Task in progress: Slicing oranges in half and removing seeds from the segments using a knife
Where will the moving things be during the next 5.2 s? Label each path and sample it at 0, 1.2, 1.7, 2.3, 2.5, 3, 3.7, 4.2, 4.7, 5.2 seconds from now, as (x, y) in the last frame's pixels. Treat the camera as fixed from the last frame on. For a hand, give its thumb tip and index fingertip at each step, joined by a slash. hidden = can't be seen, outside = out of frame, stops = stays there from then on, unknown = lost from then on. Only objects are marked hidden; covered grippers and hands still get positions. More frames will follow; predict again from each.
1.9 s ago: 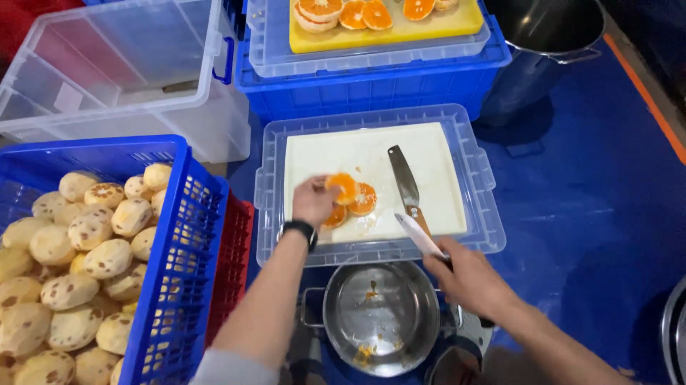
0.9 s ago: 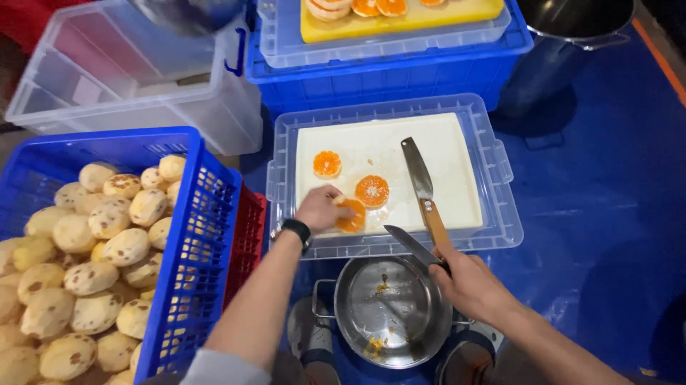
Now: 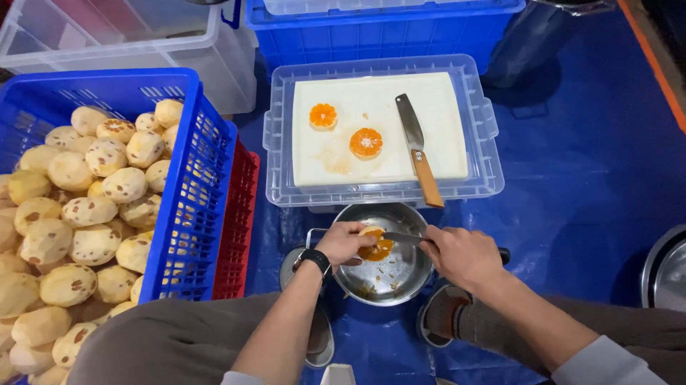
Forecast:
large peeled orange slice: (374, 244) (375, 232) (375, 236) (376, 233) (376, 232) (371, 229) (375, 233) (372, 229) (389, 215) (379, 210)
black-handled knife: (426, 242) (425, 248) (430, 238) (423, 245) (425, 238) (432, 241) (430, 244) (424, 253) (429, 250) (447, 230)
left hand: (377, 238)/(373, 234) (374, 227)/(369, 223) (381, 238)/(375, 220) (377, 229)/(376, 219) (377, 226)/(376, 218) (379, 229)/(369, 219) (382, 230)/(376, 219) (378, 224)/(372, 214) (392, 218)/(390, 206) (381, 211)/(379, 202)
right hand: (429, 243)/(435, 246) (429, 252)/(431, 252) (432, 244)/(438, 249) (424, 248)/(432, 251) (426, 243)/(434, 244) (431, 242)/(442, 244) (432, 247)/(435, 250) (428, 258)/(436, 257) (428, 252)/(434, 261) (445, 234)/(450, 251)

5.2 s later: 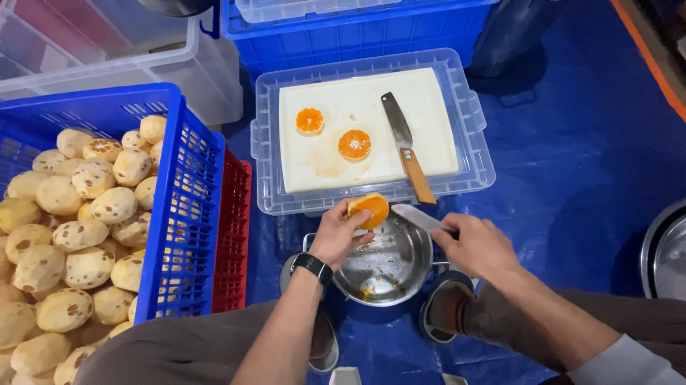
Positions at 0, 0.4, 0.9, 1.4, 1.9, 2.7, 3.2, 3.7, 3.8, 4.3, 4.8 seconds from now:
large peeled orange slice: (369, 211) (371, 218) (372, 218) (374, 220) (375, 220) (377, 224) (376, 226) (371, 227) (367, 225) (396, 215) (383, 228)
black-handled knife: (437, 226) (434, 227) (428, 233) (428, 237) (435, 232) (430, 235) (430, 237) (429, 239) (430, 249) (431, 238) (438, 228)
left hand: (371, 212)/(369, 203) (374, 217)/(370, 207) (376, 219)/(372, 209) (378, 220)/(373, 209) (379, 219)/(373, 207) (386, 230)/(373, 212) (387, 229)/(374, 215) (379, 228)/(367, 218) (372, 220)/(364, 215) (392, 230)/(396, 212) (380, 240)/(376, 207)
right hand: (435, 230)/(442, 247) (438, 229)/(440, 231) (435, 237)/(433, 239) (429, 243)/(429, 244) (440, 235)/(437, 245) (435, 239)/(434, 246) (432, 242)/(437, 258) (429, 245)/(436, 262) (428, 257)/(438, 265) (426, 238)/(430, 258) (433, 232)/(437, 246)

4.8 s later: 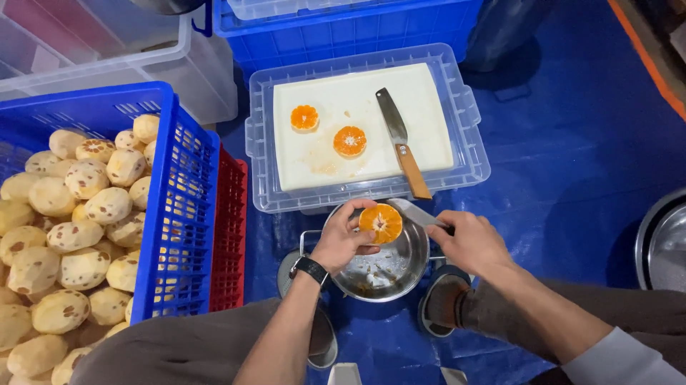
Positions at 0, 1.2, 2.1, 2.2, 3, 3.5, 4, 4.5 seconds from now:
large peeled orange slice: (379, 224) (366, 215) (369, 220) (369, 220) (368, 218) (372, 220) (374, 218) (372, 212)
black-handled knife: (434, 222) (427, 230) (428, 230) (428, 231) (420, 240) (430, 227) (425, 226) (424, 229)
left hand: (376, 236)/(372, 203) (365, 216)/(361, 202) (380, 218)/(364, 211) (381, 218)/(364, 209) (373, 213)/(361, 205) (379, 216)/(366, 208) (378, 210)/(369, 204) (374, 205)/(365, 202)
right hand: (429, 227)/(433, 240) (435, 235)/(436, 238) (429, 234)/(429, 244) (429, 233)/(430, 244) (422, 243)/(426, 244) (439, 233)/(438, 235) stops

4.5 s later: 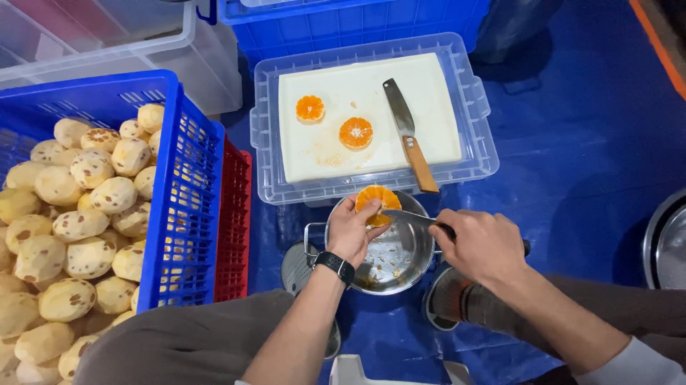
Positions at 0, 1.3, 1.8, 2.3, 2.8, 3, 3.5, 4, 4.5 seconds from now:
large peeled orange slice: (377, 205) (377, 209) (378, 213) (403, 217) (403, 215) (403, 214) (403, 214) (373, 216) (359, 204)
black-handled knife: (431, 222) (431, 223) (436, 217) (428, 215) (430, 209) (429, 207) (429, 211) (417, 224) (418, 220)
left hand: (380, 198)/(371, 195) (380, 199)/(368, 198) (378, 201)/(371, 202) (409, 217)/(402, 212) (408, 217)/(400, 209) (407, 215)/(400, 207) (410, 216)/(403, 207) (373, 208)/(365, 206) (367, 203)/(355, 198)
right hand: (442, 225)/(437, 229) (433, 223)/(443, 229) (438, 226)/(446, 229) (416, 226)/(426, 242) (419, 228)/(419, 237) (416, 228)/(418, 234) (420, 227)/(416, 234) (402, 246)/(409, 251) (420, 223)/(421, 222)

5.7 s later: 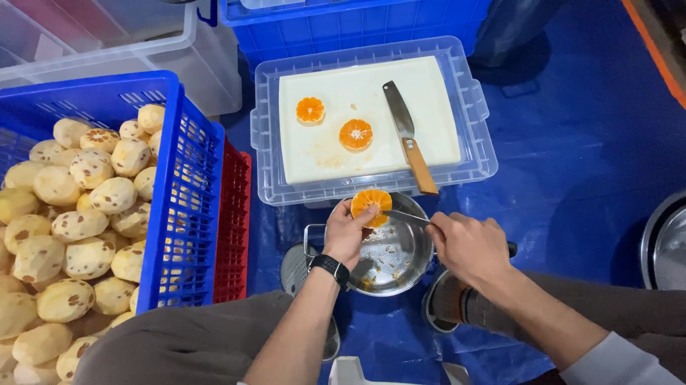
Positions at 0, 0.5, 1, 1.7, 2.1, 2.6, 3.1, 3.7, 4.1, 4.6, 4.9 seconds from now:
large peeled orange slice: (371, 207) (368, 204) (373, 203) (372, 202) (360, 198) (366, 205) (384, 213) (386, 216) (392, 225) stops
black-handled knife: (429, 222) (430, 221) (427, 231) (424, 230) (430, 237) (426, 241) (450, 216) (438, 223) (437, 227) (440, 238) (441, 229)
left hand: (378, 204)/(364, 201) (377, 206)/(357, 201) (383, 206)/(362, 201) (375, 200)/(365, 198) (365, 197)/(351, 192) (363, 201)/(360, 198) (387, 226)/(381, 199) (391, 220)/(383, 202) (389, 219)/(389, 204) stops
right hand: (435, 225)/(438, 233) (440, 223)/(438, 228) (428, 229)/(426, 248) (428, 230)/(435, 255) (430, 245)/(434, 246) (427, 244)/(435, 244) (452, 219)/(452, 221) (445, 227)/(443, 228) (442, 229)/(444, 244) (438, 238)/(443, 259) (443, 229)/(449, 250)

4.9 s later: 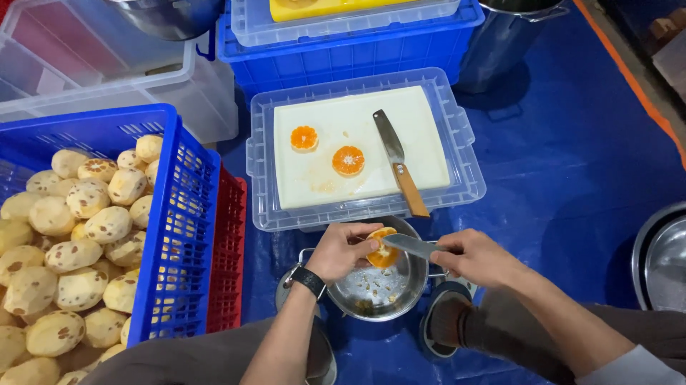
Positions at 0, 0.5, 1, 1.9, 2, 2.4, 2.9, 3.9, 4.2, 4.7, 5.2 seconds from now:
large peeled orange slice: (383, 247) (382, 251) (380, 242) (368, 268) (369, 272) (368, 272) (374, 252) (380, 238) (373, 237) (359, 181) (346, 177)
black-handled knife: (431, 251) (430, 252) (418, 267) (422, 255) (418, 261) (423, 259) (421, 281) (421, 245) (420, 242) (408, 232) (399, 232)
left hand: (381, 244)/(383, 226) (382, 248)/(385, 230) (383, 237)/(376, 224) (374, 248)/(371, 248) (373, 250)/(372, 249) (374, 254)/(376, 251) (379, 250)/(382, 237) (370, 245)/(365, 213) (369, 234)/(371, 216) (360, 175)/(375, 158) (341, 182)/(355, 153)
right hand: (434, 252)/(440, 272) (431, 253)/(433, 269) (412, 265)/(415, 281) (419, 255)/(427, 269) (417, 261)/(425, 277) (423, 261)/(428, 271) (414, 284)/(421, 297) (418, 245)/(414, 259) (419, 245)/(420, 263) (404, 238)/(403, 235) (395, 239)/(392, 236)

